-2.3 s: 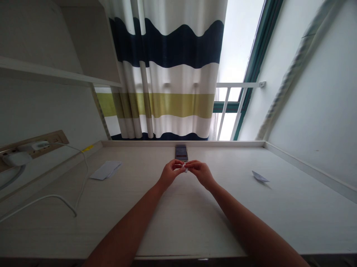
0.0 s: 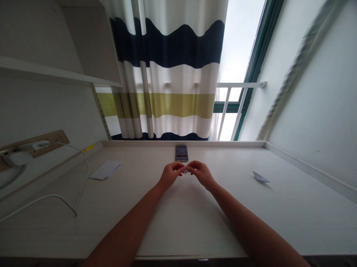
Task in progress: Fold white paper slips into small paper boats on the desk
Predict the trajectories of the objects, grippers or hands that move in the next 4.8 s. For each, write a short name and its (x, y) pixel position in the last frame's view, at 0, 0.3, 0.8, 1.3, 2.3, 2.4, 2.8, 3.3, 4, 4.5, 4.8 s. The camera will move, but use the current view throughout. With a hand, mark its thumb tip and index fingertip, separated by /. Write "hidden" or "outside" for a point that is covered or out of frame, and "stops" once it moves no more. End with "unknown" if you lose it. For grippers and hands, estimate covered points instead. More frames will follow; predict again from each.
left hand: (186, 168)/(186, 169) (186, 168)/(185, 168) (186, 166)/(185, 168) (184, 165)/(184, 165) (180, 162)/(180, 159) (181, 163)/(182, 162) (184, 167)/(180, 164) (185, 168)/(181, 164) (186, 168)/(182, 164) (186, 167)/(182, 164) (186, 168)/(185, 166)
right hand: (186, 167)/(187, 168) (186, 168)/(185, 167) (186, 167)/(185, 167) (187, 165)/(187, 165) (190, 163)/(192, 163) (190, 162)/(192, 163) (190, 162)/(192, 163) (190, 165)/(186, 164) stops

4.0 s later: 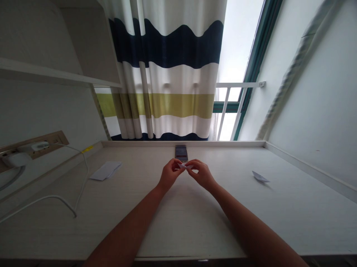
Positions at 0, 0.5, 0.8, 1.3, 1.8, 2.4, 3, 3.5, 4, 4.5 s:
right hand: (186, 169)/(184, 167) (186, 167)/(188, 166) (186, 168)/(187, 166) (186, 167)/(186, 167) (187, 169)/(185, 168) (187, 168)/(190, 164) (187, 167)/(191, 163) (186, 167)/(187, 163) (187, 167)/(188, 168) (188, 166)/(186, 165)

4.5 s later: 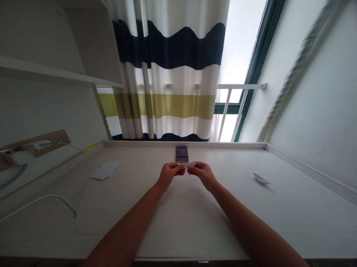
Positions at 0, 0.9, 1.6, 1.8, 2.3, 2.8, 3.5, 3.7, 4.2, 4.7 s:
small white paper boat: (187, 165) (187, 165) (187, 166) (187, 166) (187, 168) (187, 170) (186, 170) (187, 171) stops
left hand: (185, 165)/(185, 166) (186, 166)/(186, 167) (186, 166)/(187, 167) (187, 169)/(186, 167) (186, 166)/(187, 168) (187, 169)/(186, 169) (186, 168)/(184, 168) (185, 168)/(184, 169) (188, 171)/(184, 170) (190, 172)/(185, 170)

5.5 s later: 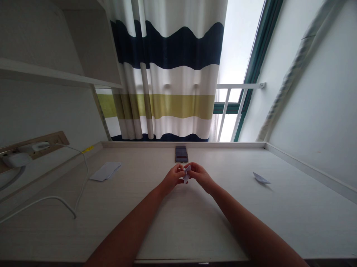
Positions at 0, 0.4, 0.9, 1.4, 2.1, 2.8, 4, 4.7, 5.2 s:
small white paper boat: (187, 174) (186, 173) (185, 171) (185, 169) (185, 169) (190, 169) (266, 182) (266, 183) (263, 184)
left hand: (187, 173)/(183, 172) (186, 172)/(182, 171) (185, 169)/(181, 170) (184, 168)/(182, 169) (184, 168)/(183, 167) (186, 167)/(186, 167) (254, 174)/(253, 175) (246, 177)/(247, 176) (245, 178)/(247, 177)
right hand: (186, 172)/(186, 169) (187, 172)/(185, 169) (187, 168)/(186, 167) (188, 166)/(186, 167) (188, 167)/(186, 166) (191, 163)/(190, 165) (267, 180)/(270, 184) (266, 185)/(267, 186) (264, 188)/(261, 188)

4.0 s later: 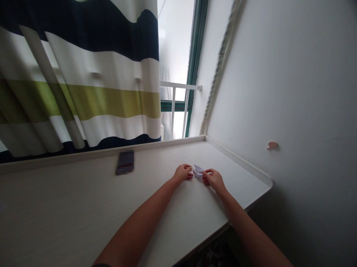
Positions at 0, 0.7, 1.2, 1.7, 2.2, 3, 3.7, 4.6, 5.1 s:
left hand: (193, 168)/(192, 169) (187, 172)/(188, 171) (186, 173)/(188, 172) (183, 174)/(185, 173) (146, 177)/(148, 176) outside outside outside outside
right hand: (201, 171)/(203, 173) (200, 175)/(201, 176) (199, 178)/(198, 178) (199, 178)/(199, 176) (147, 177)/(149, 177) (42, 218)/(45, 218) (50, 217)/(48, 217) stops

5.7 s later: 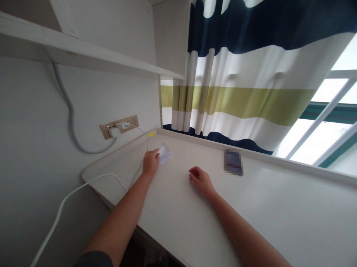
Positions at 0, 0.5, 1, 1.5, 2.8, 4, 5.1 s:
white paper slip: (163, 151) (162, 152) (185, 155) (227, 173) (252, 188) (252, 195) (255, 194)
left hand: (158, 154)/(158, 149) (157, 155)/(157, 150) (182, 159)/(178, 142) (222, 169)/(215, 147) (247, 190)/(243, 182) (254, 200)/(246, 179) (253, 193)/(252, 192)
right hand: (191, 175)/(189, 173) (192, 175)/(189, 173) (199, 162)/(202, 158) (236, 180)/(237, 179) (263, 197)/(262, 191) (262, 198)/(259, 190) (257, 195)/(256, 196)

